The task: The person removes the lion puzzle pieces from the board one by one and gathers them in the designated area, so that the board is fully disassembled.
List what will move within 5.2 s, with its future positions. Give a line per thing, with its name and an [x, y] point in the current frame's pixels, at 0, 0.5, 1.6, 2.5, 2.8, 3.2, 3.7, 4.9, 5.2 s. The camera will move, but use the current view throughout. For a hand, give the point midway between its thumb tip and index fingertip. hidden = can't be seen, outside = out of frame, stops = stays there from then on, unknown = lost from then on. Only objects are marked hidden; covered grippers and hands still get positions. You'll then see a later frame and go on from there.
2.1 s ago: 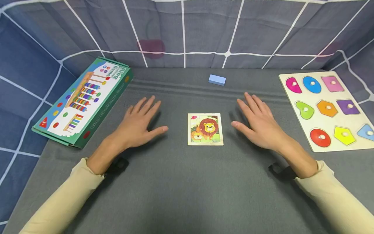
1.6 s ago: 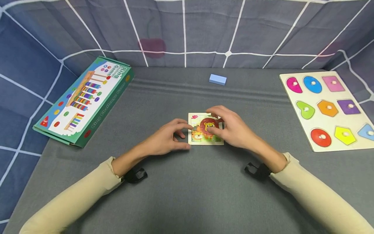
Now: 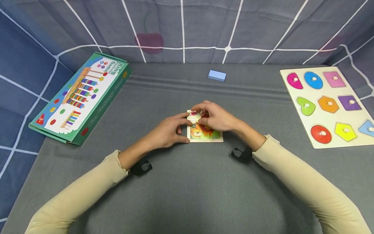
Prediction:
white jigsaw piece with pink bird: [194, 116] [194, 116] [195, 116] [200, 115] [208, 114] [221, 114] [233, 114] stops
right hand: [194, 116] [194, 116] [193, 115] [199, 115] [208, 115] [221, 115] [233, 114] stops

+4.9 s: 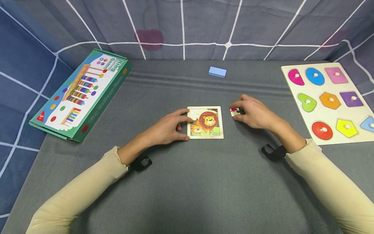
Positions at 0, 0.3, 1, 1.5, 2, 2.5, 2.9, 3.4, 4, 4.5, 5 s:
cream jigsaw piece with red lion mane: [205, 113] [205, 113] [203, 114] [203, 114] [204, 113] [202, 111] [202, 112] [207, 109] [215, 108] [220, 108] [235, 109]
right hand: [232, 113] [231, 113] [199, 118] [198, 118] [197, 114] [196, 114] [199, 112] [202, 107] [211, 108] [211, 109] [228, 109]

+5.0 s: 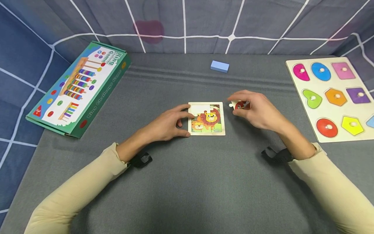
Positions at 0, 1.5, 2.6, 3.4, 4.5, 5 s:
cream jigsaw piece with red lion mane: [238, 105] [252, 108] stops
right hand: [230, 106] [247, 109] [247, 106] [212, 114] [211, 110] [212, 109]

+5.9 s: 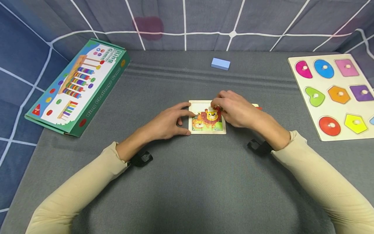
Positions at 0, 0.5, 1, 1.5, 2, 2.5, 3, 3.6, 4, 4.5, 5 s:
corner jigsaw piece with mane and leaves: [217, 109] [218, 109] [217, 108] [221, 108] [229, 110] [245, 112] [266, 110] [271, 110] stops
right hand: [217, 110] [217, 111] [212, 112] [214, 108] [224, 109] [240, 112] [262, 112] [268, 110] stops

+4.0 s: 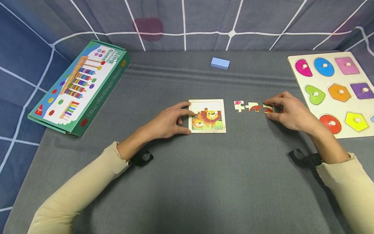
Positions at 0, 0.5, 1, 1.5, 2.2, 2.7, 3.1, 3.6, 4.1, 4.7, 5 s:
right hand: [267, 109] [267, 107] [265, 106] [241, 109] [210, 116] [197, 119] [197, 119] [199, 117] [198, 116] [197, 111] [201, 112]

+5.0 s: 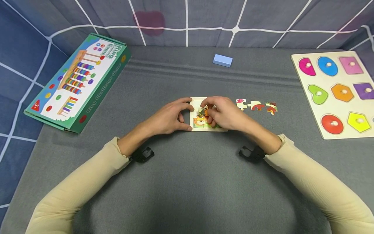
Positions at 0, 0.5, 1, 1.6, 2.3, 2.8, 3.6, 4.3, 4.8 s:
orange and green jigsaw piece: [203, 112] [209, 112] [217, 113] [235, 115] [249, 121] [249, 120] [246, 119] stops
right hand: [203, 110] [210, 111] [215, 113] [231, 113] [242, 121] [244, 120] [243, 118] stops

